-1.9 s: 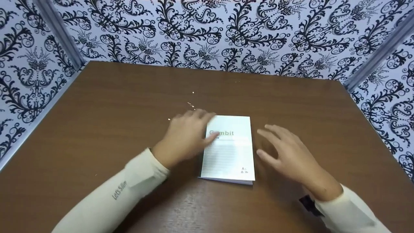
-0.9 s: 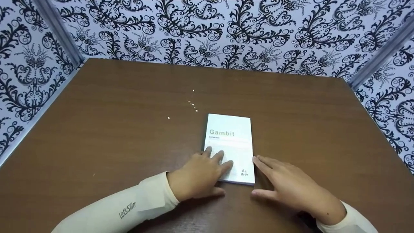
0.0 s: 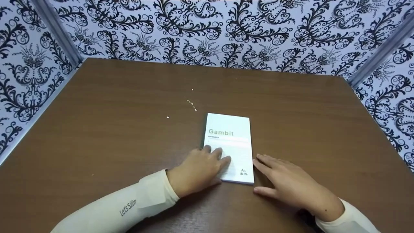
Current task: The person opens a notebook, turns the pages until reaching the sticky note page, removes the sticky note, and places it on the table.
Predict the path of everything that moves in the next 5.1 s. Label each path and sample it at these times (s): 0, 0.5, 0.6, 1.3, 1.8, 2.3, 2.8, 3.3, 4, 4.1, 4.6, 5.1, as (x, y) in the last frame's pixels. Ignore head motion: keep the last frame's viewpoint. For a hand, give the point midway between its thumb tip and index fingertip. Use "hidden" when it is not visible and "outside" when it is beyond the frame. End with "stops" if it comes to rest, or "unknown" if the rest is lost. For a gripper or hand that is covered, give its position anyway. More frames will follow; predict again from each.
white Gambit notebook: (227, 148) (227, 147) (227, 147) (228, 147) (228, 146) (227, 144) (226, 144) (226, 145) (224, 147) (223, 147) (216, 145) (203, 144)
left hand: (224, 172) (224, 171) (224, 172) (226, 170) (230, 167) (239, 164) (239, 162) (230, 152) (216, 142) (213, 142) (195, 141) (189, 150)

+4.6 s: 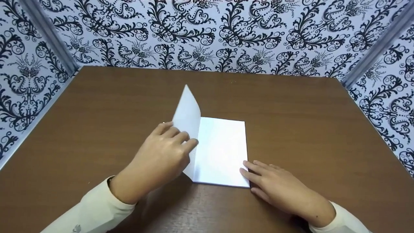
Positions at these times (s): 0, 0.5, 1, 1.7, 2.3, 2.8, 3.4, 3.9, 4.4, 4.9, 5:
white Gambit notebook: (212, 149) (199, 148) stops
left hand: (189, 146) (184, 155) (210, 170) (217, 169) (217, 168) (216, 168) (215, 169) (213, 170) (209, 170) (221, 155) (221, 151)

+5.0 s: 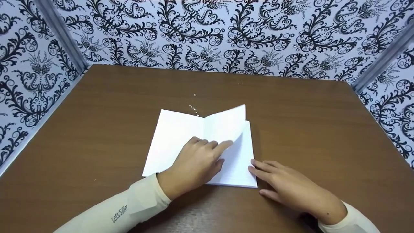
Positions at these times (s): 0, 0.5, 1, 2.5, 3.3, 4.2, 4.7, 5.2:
left hand: (227, 153) (217, 137) (191, 137) (158, 157) (161, 164) (206, 163) (223, 173) (220, 173)

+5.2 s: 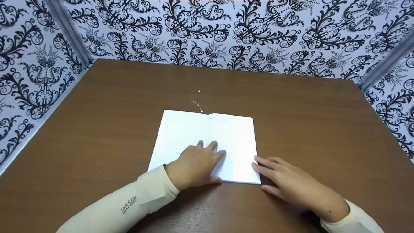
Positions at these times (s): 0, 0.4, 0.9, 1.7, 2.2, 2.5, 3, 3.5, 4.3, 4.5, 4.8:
left hand: (223, 169) (223, 169) (222, 168) (221, 167) (220, 169) (221, 166) (224, 161) (228, 141) (220, 132) (216, 131) (209, 129)

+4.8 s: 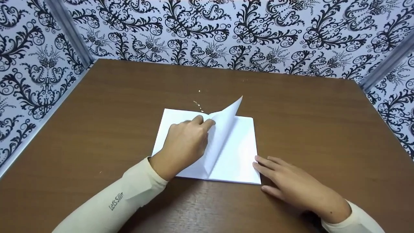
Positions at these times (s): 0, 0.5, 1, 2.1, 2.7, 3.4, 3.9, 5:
left hand: (208, 129) (195, 135) (185, 140) (169, 150) (167, 153) (165, 161) (170, 160) (222, 169)

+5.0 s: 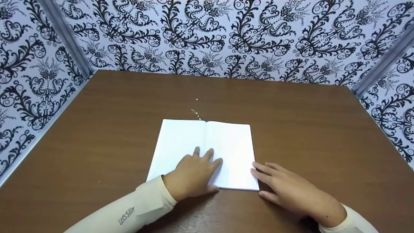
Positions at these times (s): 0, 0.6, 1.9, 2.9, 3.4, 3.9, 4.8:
left hand: (221, 176) (221, 175) (219, 174) (222, 174) (230, 147) (208, 137) (178, 153)

